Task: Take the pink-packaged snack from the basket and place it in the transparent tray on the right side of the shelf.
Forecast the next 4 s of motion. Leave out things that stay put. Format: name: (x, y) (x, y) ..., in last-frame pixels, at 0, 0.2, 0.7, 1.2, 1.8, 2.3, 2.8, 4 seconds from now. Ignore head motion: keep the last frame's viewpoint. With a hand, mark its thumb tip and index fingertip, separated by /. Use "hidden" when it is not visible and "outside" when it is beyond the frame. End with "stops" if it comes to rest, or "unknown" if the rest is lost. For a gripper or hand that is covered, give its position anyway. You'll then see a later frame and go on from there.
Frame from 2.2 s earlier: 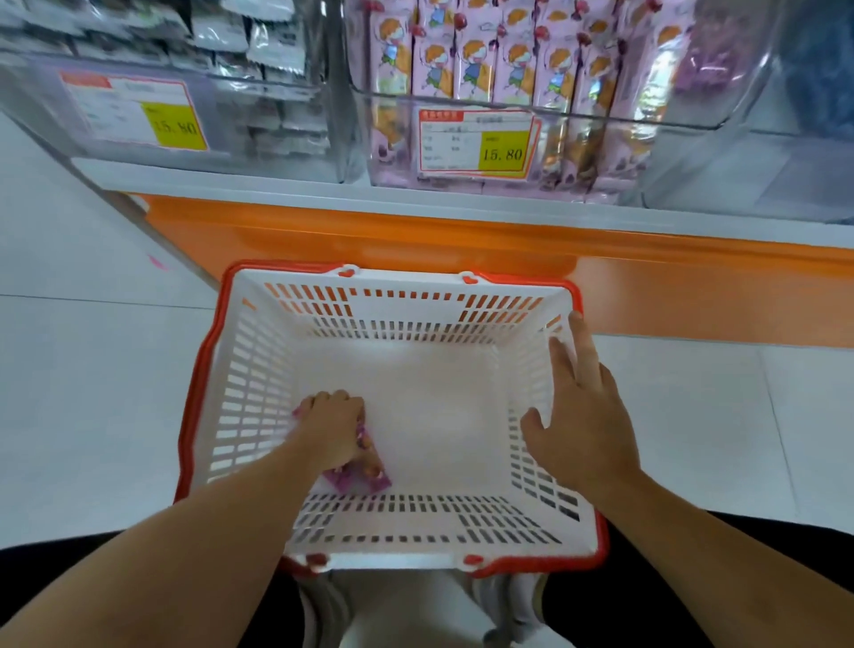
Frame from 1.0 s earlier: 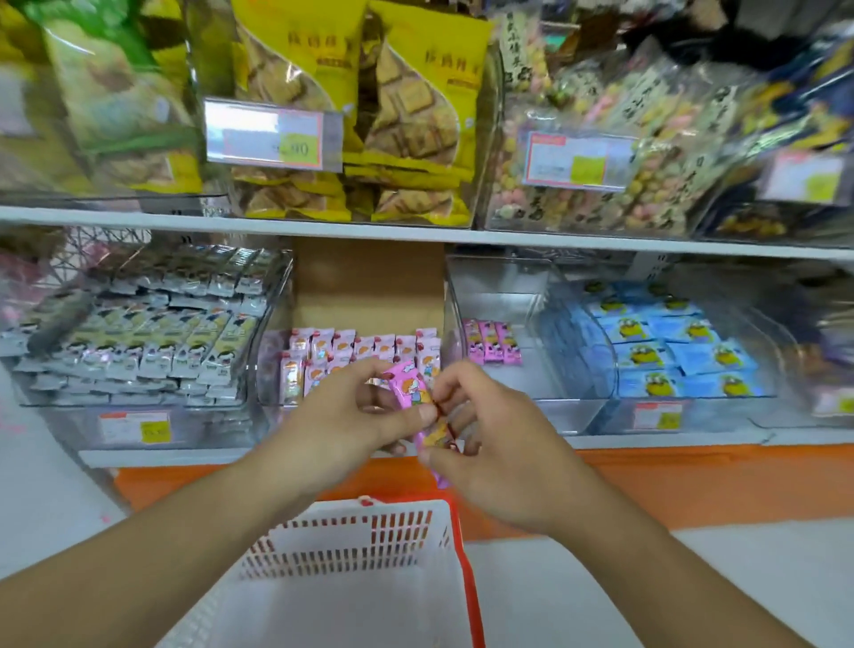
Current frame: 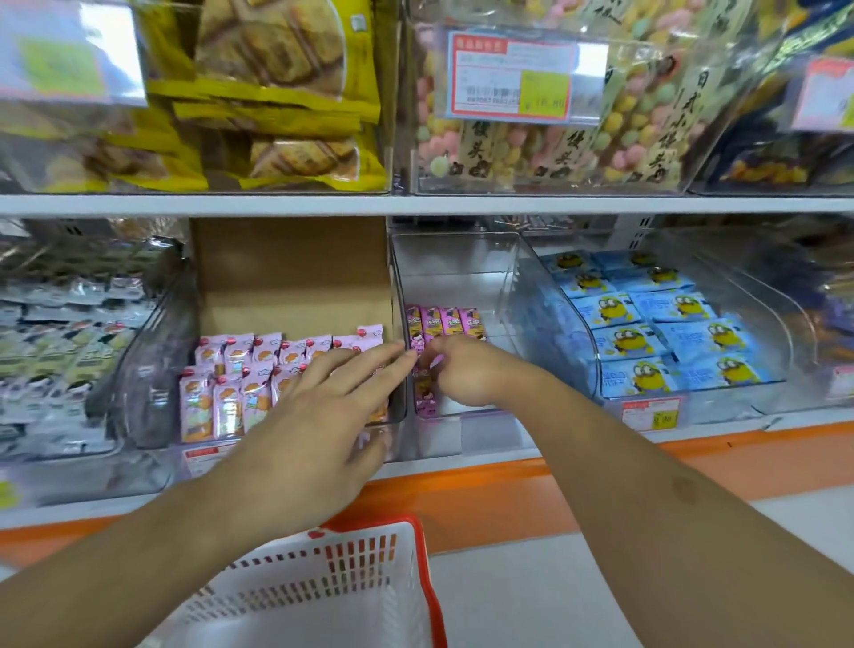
pink snack packet: (426, 387) (425, 387) (429, 409) stops
pink snack packet: outside outside outside outside outside outside outside (446, 384)
left hand: (389, 434)/(412, 344) (391, 432)/(413, 341) (321, 502)/(353, 449) outside outside outside outside/(289, 617) (395, 424)/(420, 343)
right hand: (444, 375)/(423, 369) (449, 380)/(420, 363) (462, 397)/(442, 389) outside/(406, 563) outside/(410, 573) outside/(410, 572) outside/(384, 546) (455, 391)/(452, 375)

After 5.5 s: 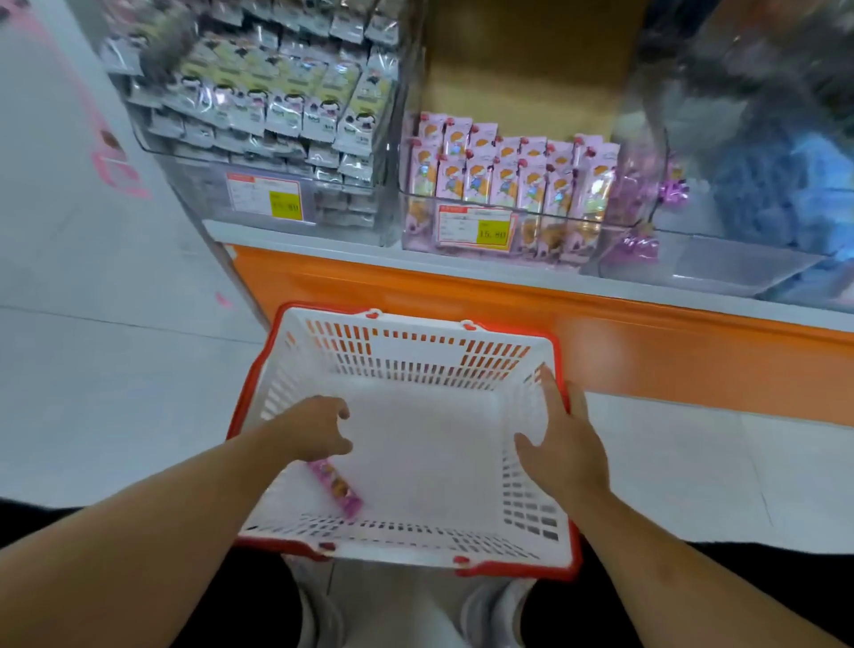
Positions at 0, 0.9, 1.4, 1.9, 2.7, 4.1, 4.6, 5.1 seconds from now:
pink snack packet: (335, 485) (407, 455) (556, 356) outside (709, 206) (748, 200) (755, 193) (755, 193)
left hand: (351, 447)/(345, 415) (406, 472)/(396, 445) (534, 358)/(524, 323) (722, 212)/(733, 133) (688, 210)/(722, 130) (682, 215)/(723, 126) stops
right hand: (514, 433)/(549, 368) (518, 432)/(546, 370) (596, 349)/(582, 350) (784, 168)/(812, 161) (673, 213)/(687, 231) (715, 216)/(664, 202) (685, 229)/(646, 202) (649, 219)/(622, 200)

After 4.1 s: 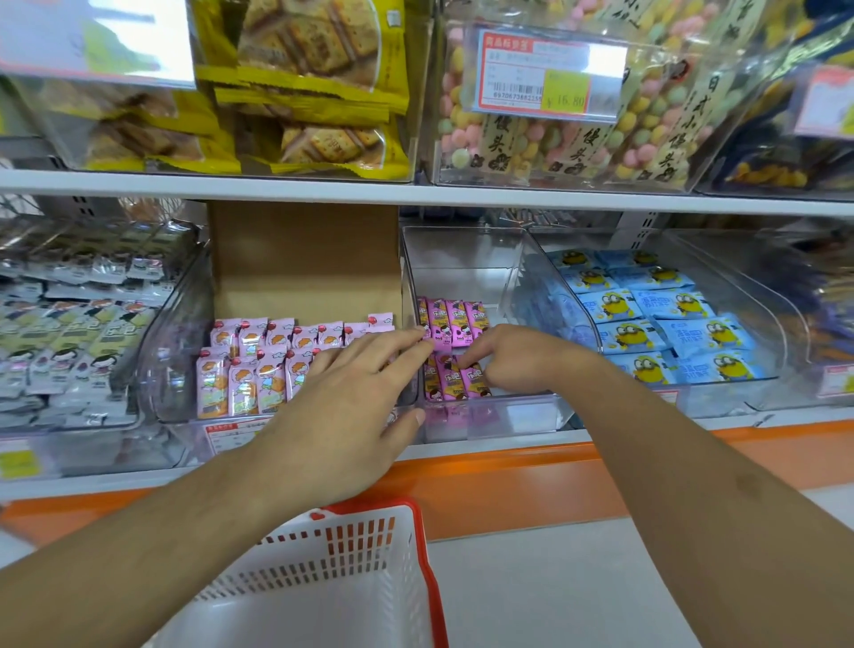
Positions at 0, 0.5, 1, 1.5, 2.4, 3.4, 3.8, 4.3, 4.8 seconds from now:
left hand: (427, 400)/(436, 320) (428, 399)/(437, 320) (429, 399)/(437, 320) (429, 398)/(439, 317) (409, 409)/(415, 322) (275, 402)/(289, 381) (277, 400)/(295, 375) (285, 386)/(288, 347) (292, 371)/(289, 335)
right hand: (494, 370)/(457, 360) (476, 385)/(443, 362) (443, 382)/(422, 365) (444, 356)/(438, 316) (449, 311)/(455, 283) (375, 369)/(352, 361) (369, 369)/(317, 346) (355, 380)/(315, 315) (342, 374)/(296, 316)

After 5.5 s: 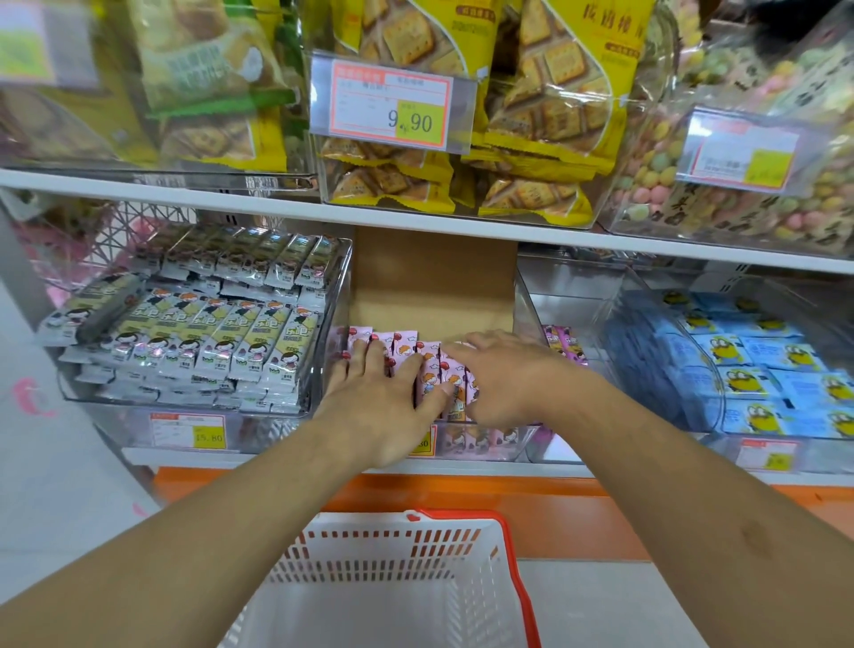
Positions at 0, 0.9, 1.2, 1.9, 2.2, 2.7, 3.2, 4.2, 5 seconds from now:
left hand: (448, 382)/(419, 347) (442, 368)/(412, 348) (431, 396)/(413, 339) (432, 406)/(407, 376) (434, 404)/(411, 375) (388, 433)/(384, 388) (202, 389)/(200, 316) (215, 319)/(213, 273) (248, 265)/(242, 234)
right hand: (474, 409)/(443, 339) (470, 395)/(445, 345) (486, 400)/(442, 353) (487, 404)/(442, 365) (519, 381)/(449, 342) (449, 375)/(395, 335) (294, 397)/(268, 330) (289, 325)/(284, 270) (282, 300)/(301, 240)

